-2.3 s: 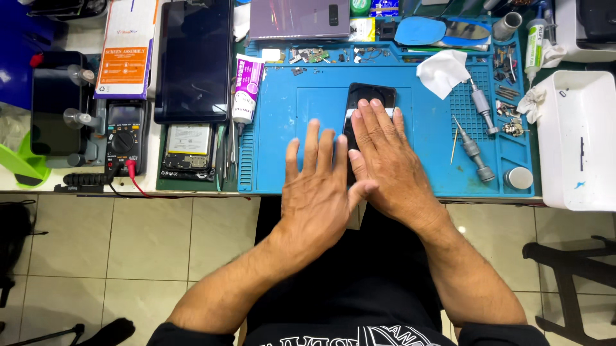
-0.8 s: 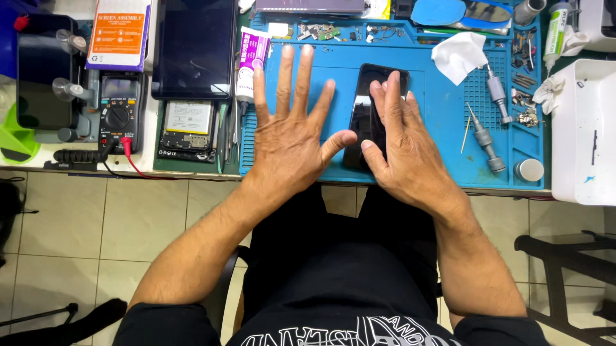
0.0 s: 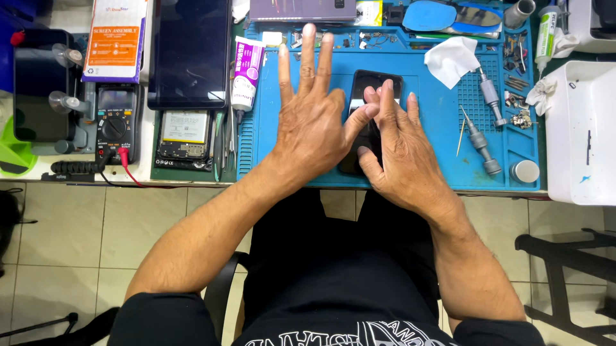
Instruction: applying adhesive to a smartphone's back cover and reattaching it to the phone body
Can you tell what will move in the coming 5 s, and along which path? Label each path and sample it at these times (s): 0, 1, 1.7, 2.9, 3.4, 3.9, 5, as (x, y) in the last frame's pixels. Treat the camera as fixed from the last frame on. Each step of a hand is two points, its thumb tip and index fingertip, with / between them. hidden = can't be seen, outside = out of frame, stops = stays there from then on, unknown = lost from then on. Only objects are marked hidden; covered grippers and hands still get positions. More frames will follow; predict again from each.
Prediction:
left hand: (382, 110)/(345, 92) (361, 185)/(344, 144) (353, 205)/(338, 166) (359, 194)/(345, 160) (356, 185)/(338, 151) (357, 192)/(340, 156) (352, 197)/(334, 161)
right hand: (364, 152)/(387, 85) (363, 149)/(380, 87) (360, 148)/(355, 103) stops

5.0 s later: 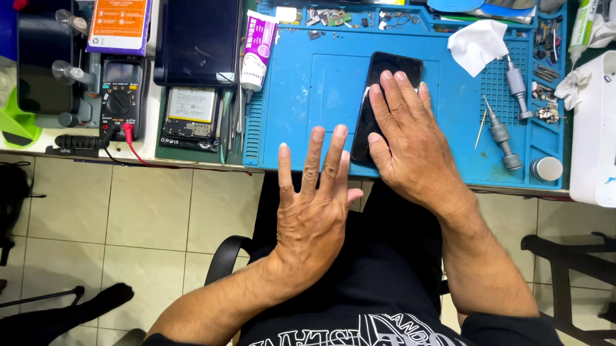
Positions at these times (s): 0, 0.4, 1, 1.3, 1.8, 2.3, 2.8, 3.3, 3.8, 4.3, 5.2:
left hand: (363, 187)/(346, 149) (370, 183)/(353, 147) (388, 190)/(356, 129) (389, 195)/(354, 134) (383, 207)/(345, 136) (392, 172)/(357, 105) (382, 194)/(356, 131) (396, 136)/(366, 87) (391, 133)/(364, 90) (398, 107)/(369, 64) (388, 121)/(369, 74)
right hand: (373, 135)/(371, 88) (373, 135)/(371, 88) (373, 136)/(370, 88) (373, 136)/(371, 90) (373, 135)/(371, 88) (373, 135)/(371, 89) (373, 136)/(371, 89) (375, 134)/(372, 88) (374, 133)/(373, 87) (373, 136)/(379, 84) (370, 137)/(384, 81)

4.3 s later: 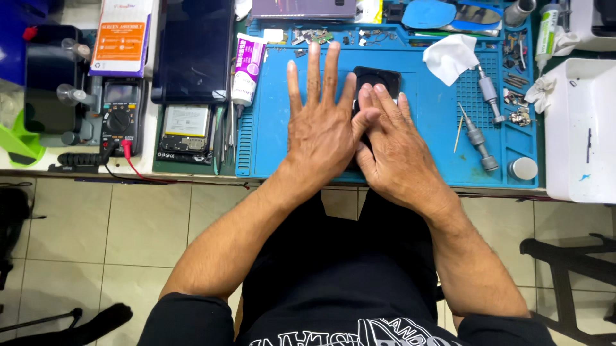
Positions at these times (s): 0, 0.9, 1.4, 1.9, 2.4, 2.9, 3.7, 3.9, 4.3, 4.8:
left hand: (380, 114)/(352, 76) (371, 128)/(351, 85) (373, 124)/(351, 82) (368, 140)/(351, 100) (367, 139)/(347, 114) (368, 100)/(356, 69) (360, 174)/(343, 137) (361, 162)/(345, 125) (368, 188)/(343, 141) (365, 162)/(343, 126)

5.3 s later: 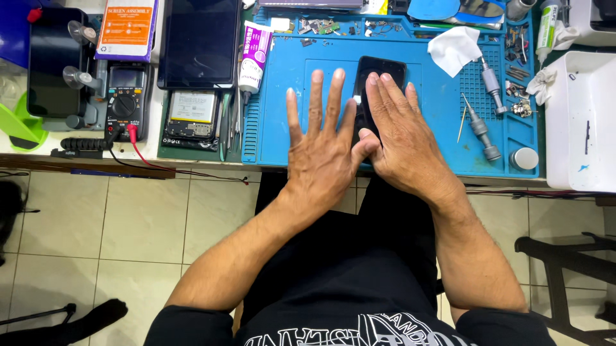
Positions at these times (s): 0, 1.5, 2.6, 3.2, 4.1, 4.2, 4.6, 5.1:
black smartphone: (376, 110) (374, 109) (409, 92) (389, 111) (383, 114) stops
left hand: (380, 143)/(352, 102) (350, 179)/(325, 156) (320, 158)/(312, 138) (372, 168)/(354, 145) (380, 189)/(360, 151) (383, 183)/(360, 147) (389, 173)/(359, 133) (394, 173)/(361, 125)
right hand: (363, 132)/(370, 81) (371, 134)/(343, 98) (413, 95)/(445, 98) (391, 100)/(410, 110) (371, 131)/(375, 89) stops

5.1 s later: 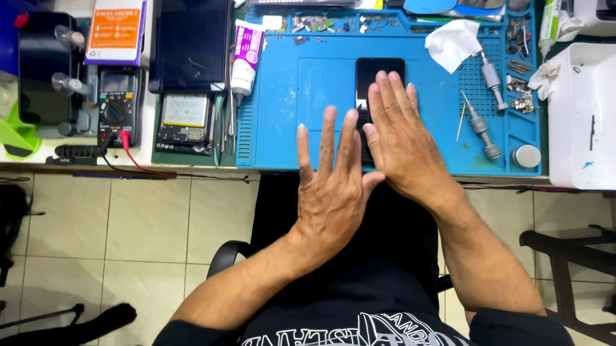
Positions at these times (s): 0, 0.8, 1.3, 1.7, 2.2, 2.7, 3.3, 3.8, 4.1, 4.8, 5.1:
left hand: (391, 172)/(357, 124) (379, 102)/(356, 70) (383, 96)/(355, 68) (386, 114)/(355, 84) (387, 106)/(356, 76) (381, 92)/(356, 65) (374, 97)/(358, 63) (378, 110)/(359, 81) (377, 87)/(357, 68) (382, 141)/(355, 110) (382, 179)/(356, 142)

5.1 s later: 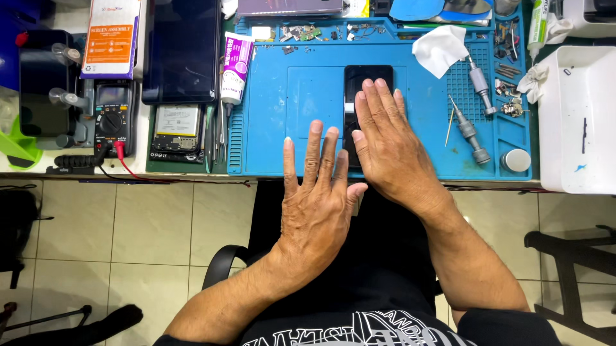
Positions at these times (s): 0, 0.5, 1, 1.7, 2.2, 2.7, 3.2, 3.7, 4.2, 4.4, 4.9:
black smartphone: (370, 116) (370, 116) (370, 116) (370, 116) (368, 118) (381, 119) (378, 130) (384, 131) stops
left hand: (369, 185)/(343, 148) (369, 161)/(336, 119) (373, 178)/(343, 137) (377, 155)/(343, 105) (368, 214)/(339, 166) (349, 202)/(348, 144) (318, 157)/(293, 108) (345, 174)/(330, 132) (358, 156)/(331, 121) (358, 150)/(334, 111) (359, 164)/(333, 120)
right hand: (357, 132)/(357, 94) (356, 132)/(357, 93) (357, 133)/(358, 95) (358, 131)/(357, 94) (334, 127)/(359, 92) (366, 143)/(367, 98) (378, 152)/(356, 106) (352, 158)/(343, 124) (350, 149)/(343, 119) stops

